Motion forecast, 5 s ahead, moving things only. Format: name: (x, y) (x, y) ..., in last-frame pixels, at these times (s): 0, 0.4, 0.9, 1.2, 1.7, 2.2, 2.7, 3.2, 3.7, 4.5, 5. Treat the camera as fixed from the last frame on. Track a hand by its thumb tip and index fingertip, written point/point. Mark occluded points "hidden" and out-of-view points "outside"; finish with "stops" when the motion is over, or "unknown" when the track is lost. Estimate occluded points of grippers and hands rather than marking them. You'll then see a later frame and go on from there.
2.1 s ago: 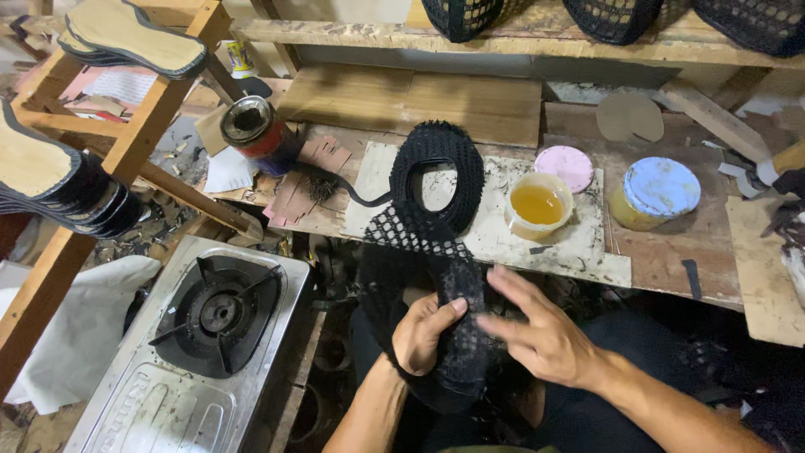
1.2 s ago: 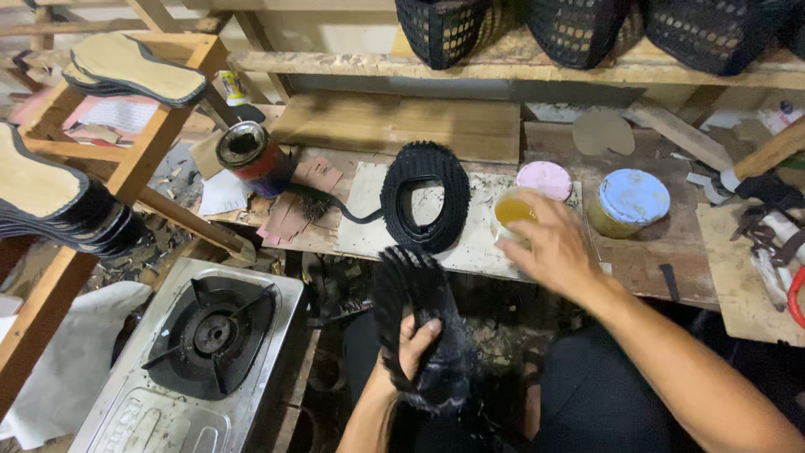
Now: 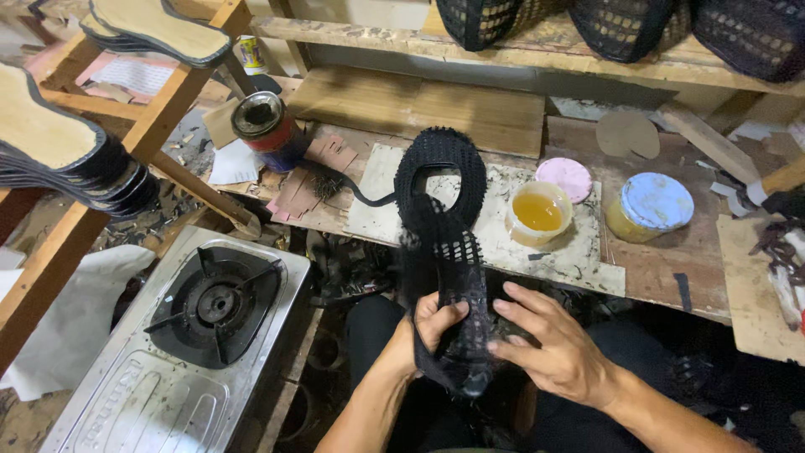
black mesh shoe upper: (448, 297) (415, 289) (435, 276) (419, 295) (448, 302) (409, 326) (420, 329) (455, 326) (448, 326) (458, 325) (459, 332)
left hand: (465, 308)/(479, 304) (437, 291)/(444, 292) (436, 278)/(431, 279) (445, 283)/(456, 281) (455, 281)/(464, 274) (413, 277)/(419, 271) (429, 270)/(439, 271) (459, 270)/(462, 268) (422, 258)/(425, 246) (452, 259)/(464, 256) (448, 263)/(458, 256)
right hand: (508, 341)/(488, 339) (529, 291)/(518, 279) (529, 221)/(540, 206) (498, 297)/(483, 270) (511, 309)/(487, 301) (527, 238)/(524, 213) (524, 253)/(529, 255) (520, 303)/(494, 286) (528, 253)/(522, 228) (508, 309)/(481, 281) (517, 307)/(490, 292)

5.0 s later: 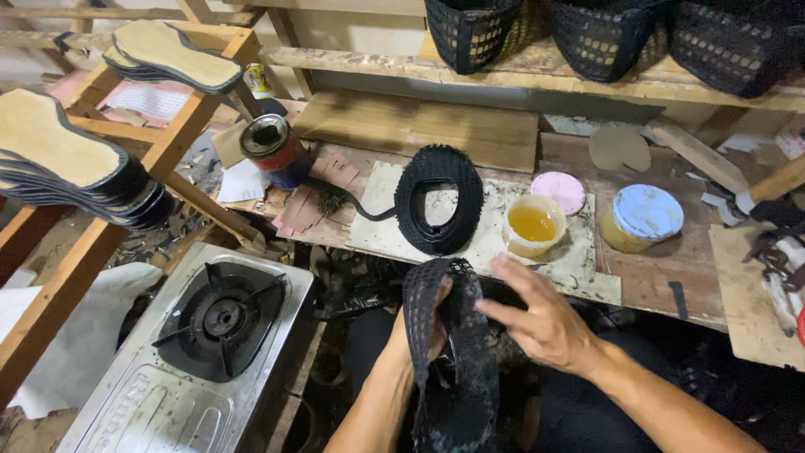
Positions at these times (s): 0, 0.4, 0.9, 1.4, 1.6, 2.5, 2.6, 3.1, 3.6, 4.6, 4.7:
black mesh shoe upper: (455, 352) (455, 342) (419, 344) (450, 341) (450, 341) (434, 338) (428, 351) (418, 346) (435, 345) (420, 357) (414, 357)
left hand: (443, 282)/(453, 275) (438, 285)/(455, 282) (435, 304)/(446, 307) (462, 303)/(476, 300) (461, 304)/(477, 300) (453, 312)/(467, 314) (459, 325)/(462, 340) (442, 314)/(453, 332) (457, 313)/(477, 319) (459, 338)/(475, 339) (451, 339)/(468, 337)
right hand: (512, 326)/(484, 311) (485, 326)/(480, 277) (522, 249)/(532, 231) (500, 329)/(481, 303) (506, 329)/(484, 307) (488, 319)/(479, 278) (497, 285)/(494, 260) (521, 264)/(528, 259) (509, 333)/(482, 314) (508, 249)/(517, 218) (514, 247)/(523, 221)

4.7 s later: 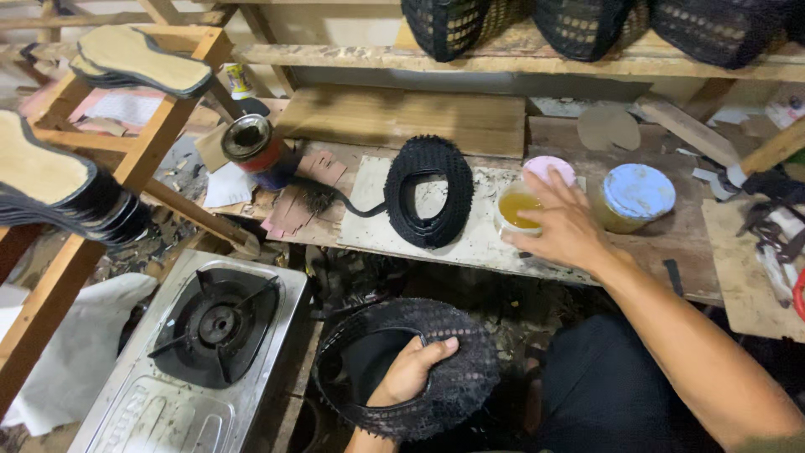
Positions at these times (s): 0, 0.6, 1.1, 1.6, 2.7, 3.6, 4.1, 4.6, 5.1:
black mesh shoe upper: (413, 365) (436, 365) (422, 359) (411, 348) (414, 354) (433, 351) (440, 345) (438, 336) (448, 333)
left hand: (451, 344)/(468, 340) (477, 358)/(498, 350) (464, 345)/(488, 335) (453, 331)/(477, 324) (434, 315)/(442, 302) (454, 325)/(464, 302) (445, 299)/(456, 298) (449, 301)/(461, 305) (456, 307)/(464, 287)
right hand: (512, 241)/(520, 214) (523, 343)/(490, 328) (522, 347)/(500, 333) (524, 341)/(504, 330) (520, 245)/(527, 241) (512, 321)/(491, 305) (497, 324)/(489, 278) (514, 242)/(525, 239) (505, 310)/(483, 288)

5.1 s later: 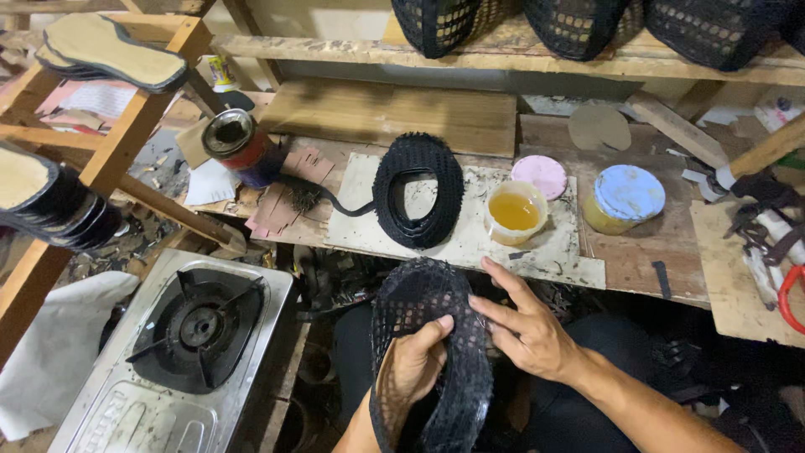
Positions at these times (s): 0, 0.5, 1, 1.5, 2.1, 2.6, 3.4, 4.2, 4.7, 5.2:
black mesh shoe upper: (434, 350) (439, 342) (440, 339) (447, 339) (405, 308) (388, 266) outside (341, 8) stops
black mesh shoe upper: (418, 189) (418, 189) (418, 189) (418, 189) (418, 189) (418, 189) (418, 189) (418, 189) (418, 189) (370, 278)
left hand: (443, 322)/(451, 301) (441, 299)/(454, 290) (445, 300)/(458, 290) (453, 296)/(465, 297) (372, 269)/(400, 268) (376, 285)/(376, 265) (377, 295)/(378, 275) (406, 271)/(390, 234) (425, 266)/(420, 236) (393, 297)/(389, 280)
right hand: (493, 326)/(471, 304) (504, 329)/(479, 321) (500, 329)/(476, 313) (504, 317)/(483, 300) (451, 393)/(486, 307) (451, 331)/(485, 266) (298, 8)/outside (490, 338)/(488, 306) (509, 363)/(506, 336) (502, 342)/(499, 312)

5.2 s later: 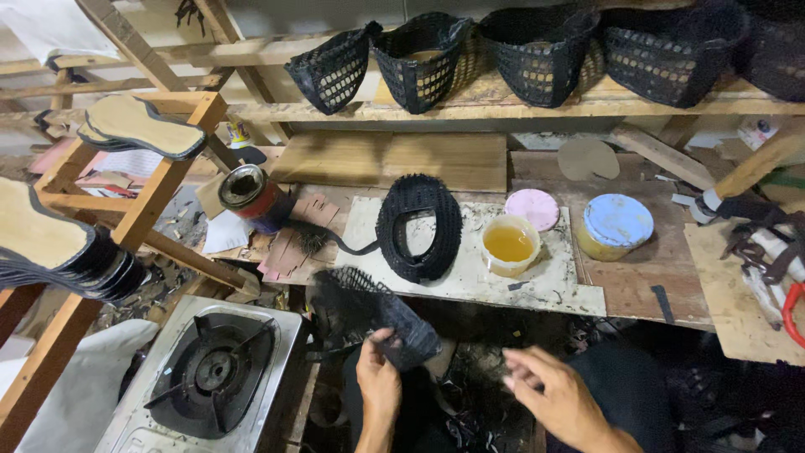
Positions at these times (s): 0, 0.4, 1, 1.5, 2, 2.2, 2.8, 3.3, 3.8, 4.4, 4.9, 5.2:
black mesh shoe upper: (375, 318) (371, 339) (365, 337) (382, 355) (376, 373) (380, 374) (411, 378) (440, 375) (441, 377) (418, 372) (428, 363) (442, 360)
left hand: (394, 338)/(390, 321) (399, 361)/(389, 346) (391, 362)/(379, 344) (416, 358)/(407, 332) (398, 347)/(390, 372) (405, 350)/(394, 380) (420, 339)/(430, 349) (456, 345)/(462, 359) (446, 334)/(464, 330) (444, 341)/(445, 343) (444, 333)/(440, 341) (462, 337)/(473, 337)
right hand: (508, 381)/(503, 349) (433, 311)/(422, 267) (434, 319)/(416, 286) (499, 271)/(514, 245) (507, 275)/(519, 246) (501, 275)/(516, 242) (499, 323)/(491, 307) (499, 353)/(470, 336) (505, 354)/(474, 339) (488, 289)/(489, 261) (502, 310)/(500, 299) (498, 354)/(476, 331)

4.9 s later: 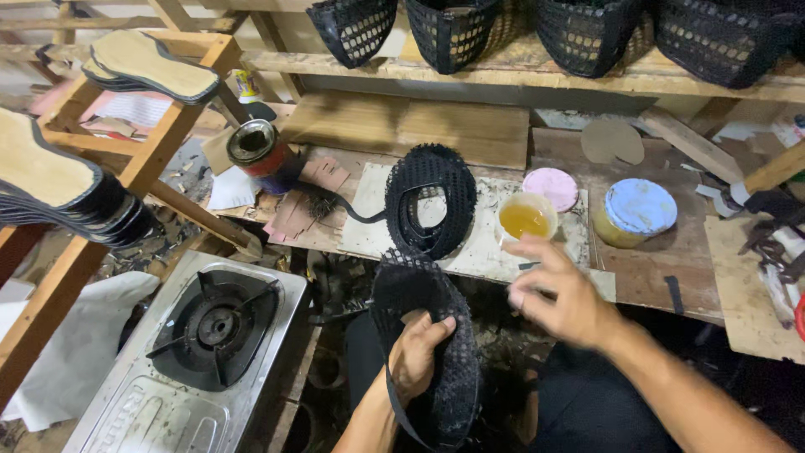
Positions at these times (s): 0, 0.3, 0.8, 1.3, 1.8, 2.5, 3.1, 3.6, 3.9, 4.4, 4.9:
black mesh shoe upper: (428, 345) (444, 342) (431, 337) (426, 339) (429, 344) (435, 323) (424, 314) (435, 363) (423, 343) (452, 343) (472, 350)
left hand: (451, 318)/(446, 326) (471, 325)/(482, 325) (458, 320)/(473, 313) (450, 312)/(463, 309) (448, 334)/(457, 337) (463, 327)/(475, 321) (448, 304)/(456, 306) (444, 329)/(450, 332) (434, 326)/(441, 316) (461, 326)/(475, 308) (459, 321)/(471, 320)
right hand: (515, 301)/(513, 289) (507, 345)/(487, 321) (506, 361)/(480, 349) (488, 357)/(487, 301) (504, 257)/(513, 224) (499, 348)/(478, 322) (496, 354)/(480, 325) (499, 252)/(511, 220) (508, 246)/(519, 243) (508, 338)/(485, 316) (502, 368)/(488, 363)

